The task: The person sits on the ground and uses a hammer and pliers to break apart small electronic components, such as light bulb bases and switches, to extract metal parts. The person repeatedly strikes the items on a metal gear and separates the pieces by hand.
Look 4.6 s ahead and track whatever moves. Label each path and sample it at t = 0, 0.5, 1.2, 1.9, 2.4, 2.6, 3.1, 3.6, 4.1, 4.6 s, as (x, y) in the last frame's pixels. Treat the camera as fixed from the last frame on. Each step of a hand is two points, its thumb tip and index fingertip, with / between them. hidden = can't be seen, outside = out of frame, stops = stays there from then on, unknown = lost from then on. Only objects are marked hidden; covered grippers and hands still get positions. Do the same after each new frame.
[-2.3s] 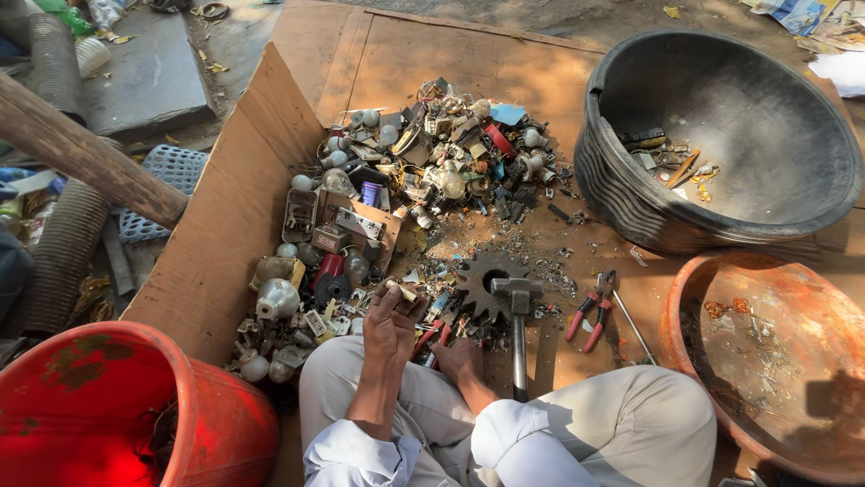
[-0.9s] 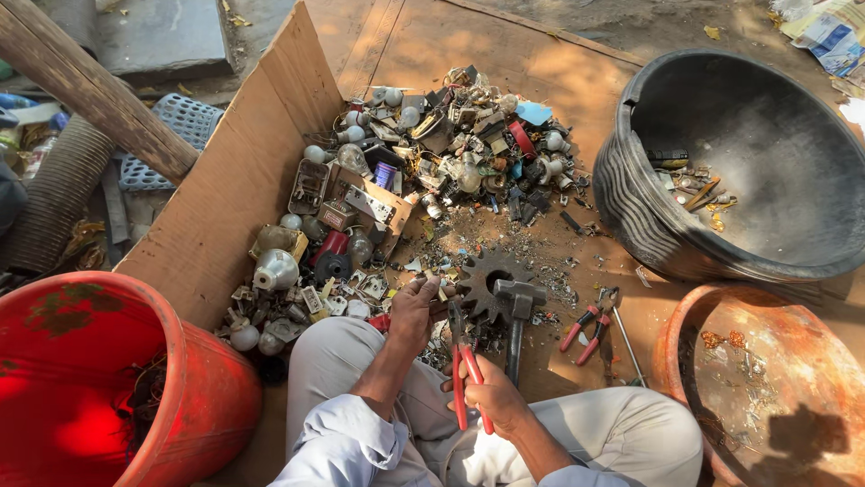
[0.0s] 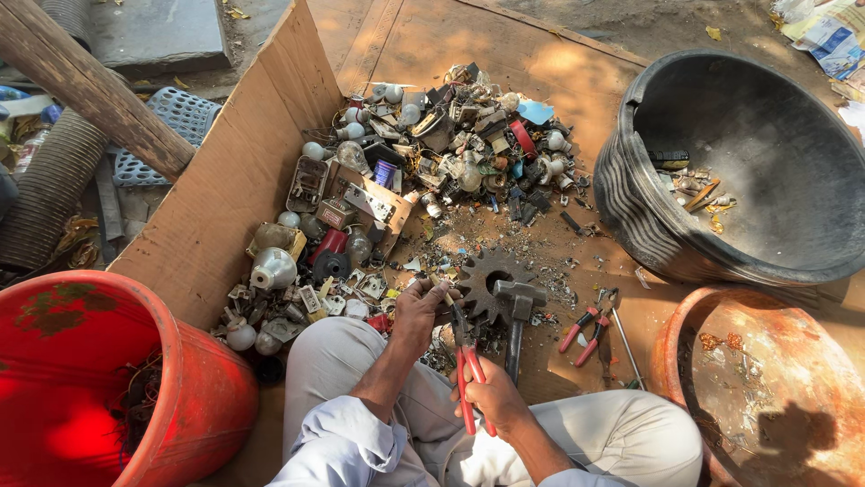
small cream cylindrical electrical component: (443, 295) (442, 298) (427, 294) (437, 294) (442, 297) (431, 302) (418, 292) (461, 330) (484, 330) (492, 328)
left hand: (442, 283)/(445, 283) (431, 284)/(443, 290) (410, 284)/(431, 286) (421, 281)/(438, 284) (426, 282)/(440, 291) (422, 291)/(438, 297) (405, 285)/(425, 287) (464, 306)/(465, 294) (483, 328)/(483, 315) (485, 331)/(486, 321)
right hand: (470, 393)/(457, 376) (465, 390)/(456, 374) (461, 394)/(453, 380) (466, 395)/(455, 383) (466, 390)/(454, 379) (458, 398)/(451, 393) (472, 382)/(464, 359) (468, 350)/(471, 329) (490, 337)/(480, 328) (485, 337)/(478, 335)

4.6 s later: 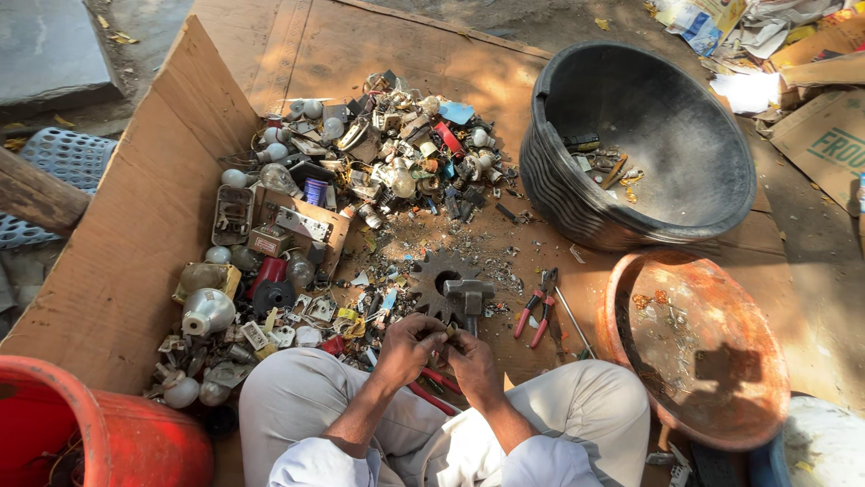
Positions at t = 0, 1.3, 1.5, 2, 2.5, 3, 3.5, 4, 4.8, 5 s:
small cream cylindrical electrical component: (447, 333) (422, 289) (422, 290) (423, 287) (418, 296) (418, 297) (417, 294) (424, 298) (419, 290) (416, 299)
steel hammer: (470, 313) (484, 286) (461, 295) (460, 296) (482, 288) (449, 289) (452, 293) (463, 290) (467, 286) (451, 295)
left hand: (441, 337)/(440, 327) (410, 302)/(416, 304) (410, 306)/(417, 306) (412, 302)/(415, 303) (417, 297)/(423, 307) (416, 293)/(418, 309) (418, 296)/(417, 307) (416, 296)/(410, 301) stops
right hand: (442, 343)/(434, 342) (467, 303)/(477, 288) (449, 302)/(463, 286) (449, 305)/(457, 283) (471, 295)/(472, 291) (448, 304)/(458, 283) (451, 311)/(464, 288) (456, 299)/(464, 283) (457, 301)/(468, 275) (444, 305)/(455, 285)

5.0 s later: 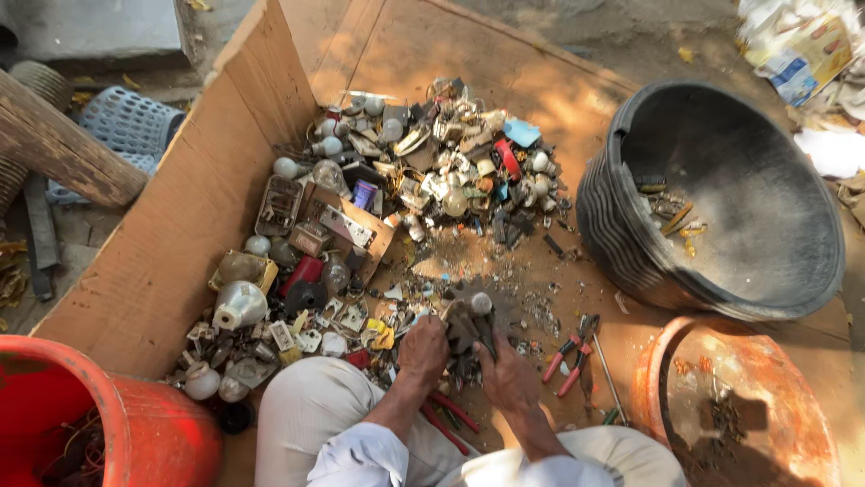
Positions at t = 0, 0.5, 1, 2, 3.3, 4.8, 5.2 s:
small cream cylindrical electrical component: (445, 325) (447, 320) (449, 312) (448, 313) (494, 352) (450, 319) (452, 326)
steel hammer: (484, 330) (484, 332) (485, 325) (498, 347) (499, 324) (490, 341) (504, 333)
left hand: (440, 328)/(437, 327) (445, 325)/(437, 328) (439, 334)/(436, 331) (456, 314)/(456, 310) (492, 359)/(503, 344) (442, 329)/(438, 327) (439, 328)/(441, 329)
right hand: (477, 342)/(491, 321) (479, 344)/(492, 325) (480, 343)/(498, 312) (493, 350)/(493, 361) (493, 346)/(488, 329) (482, 356)/(499, 353) (494, 355)/(505, 349)

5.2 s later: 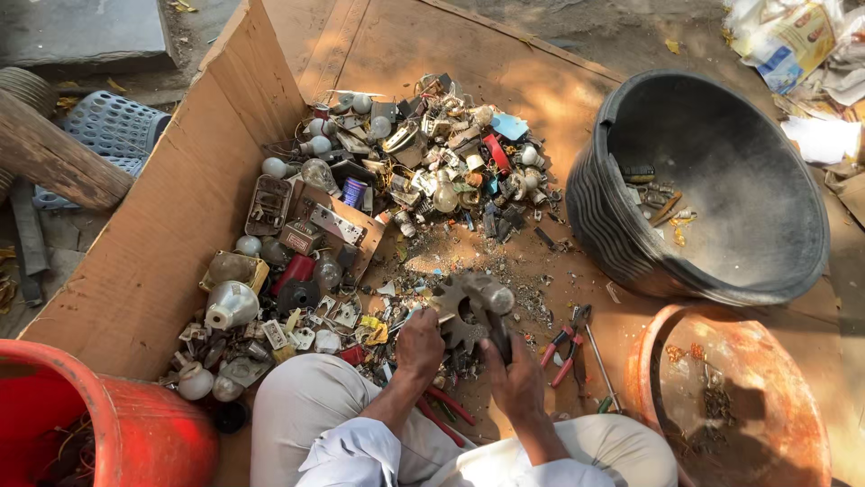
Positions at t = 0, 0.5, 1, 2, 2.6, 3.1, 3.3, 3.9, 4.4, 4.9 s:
small cream cylindrical electrical component: (445, 319) (444, 310) (444, 314) (443, 313) (437, 320) (438, 320) (443, 314) (450, 315) (463, 355) (440, 343)
steel hammer: (495, 323) (493, 321) (487, 324) (501, 325) (489, 323) (500, 330) (480, 325) (490, 342) stops
left hand: (432, 322)/(434, 323) (430, 326)/(434, 323) (432, 323)/(434, 323) (428, 322)/(432, 320) (432, 321)/(436, 320) (430, 322)/(434, 326) (430, 321)/(434, 323) (439, 315)/(447, 305) (447, 344)/(456, 333) (400, 315)/(393, 302)
right hand: (485, 346)/(497, 340) (485, 345)/(497, 335) (481, 350)/(494, 342) (487, 351)/(497, 346) (481, 346)/(493, 343) (488, 356)/(500, 347) (476, 343)/(492, 344) (477, 350)/(480, 362) (467, 365)/(466, 349) (442, 400)/(448, 398)

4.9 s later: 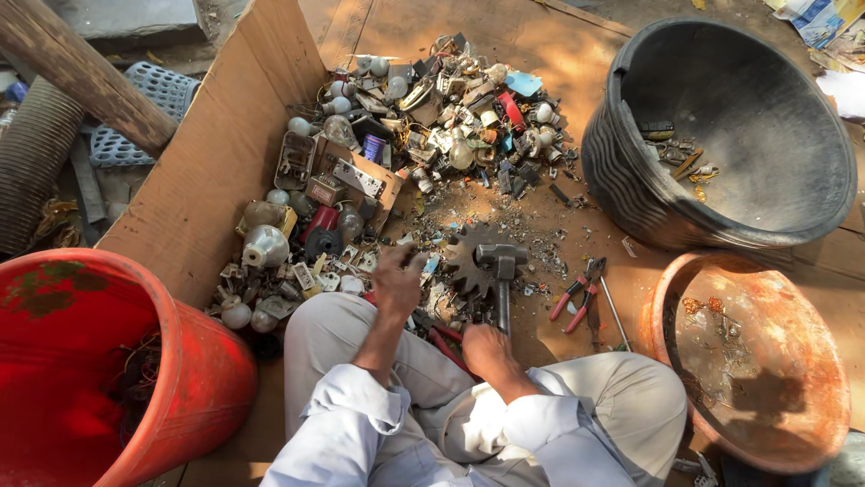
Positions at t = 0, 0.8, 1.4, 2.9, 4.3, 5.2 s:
small cream cylindrical electrical component: (458, 282) (426, 269) (425, 267) (438, 276) stops
small dark-handled screwdriver: hidden hidden (484, 316) (465, 301) (472, 304) (465, 298)
left hand: (421, 256)/(414, 245) (412, 260)/(419, 255) (416, 258)/(424, 253) (431, 260)/(440, 258) (419, 258)/(427, 260) (420, 262)/(429, 260)
right hand: (461, 340)/(467, 340) (473, 339)/(472, 335) (479, 325)/(479, 320) (463, 304)/(462, 294) stops

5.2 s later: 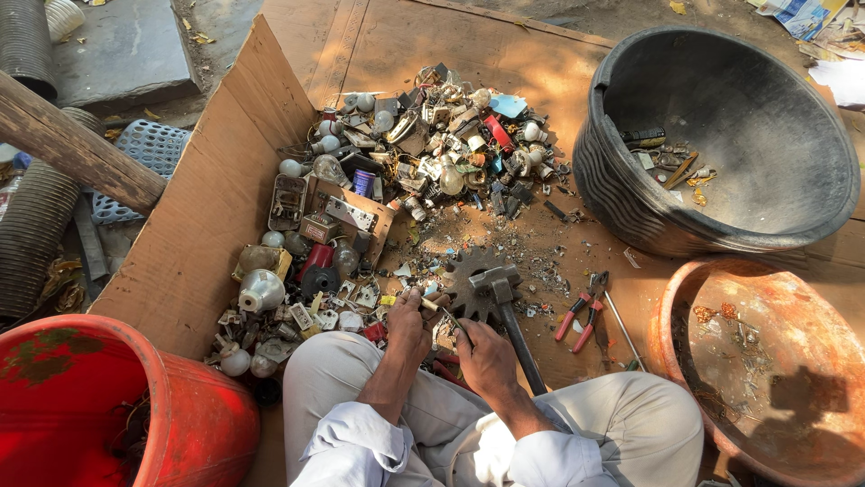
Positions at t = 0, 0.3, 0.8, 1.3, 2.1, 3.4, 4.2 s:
small dark-handled screwdriver: (457, 326) (457, 326) (455, 329) (459, 332) (473, 312) (711, 303) hidden
left hand: (412, 291)/(421, 288) (412, 290)/(421, 289) (427, 290)/(434, 289) (427, 293)/(437, 294) (427, 288)/(438, 285) (421, 284)/(423, 280) (414, 288)/(409, 285)
right hand: (459, 332)/(461, 322) (457, 332)/(460, 322) (456, 338)/(455, 326) (457, 335)/(454, 326) (469, 322)/(470, 320) (685, 285)/(700, 283) (549, 304)/(550, 307)

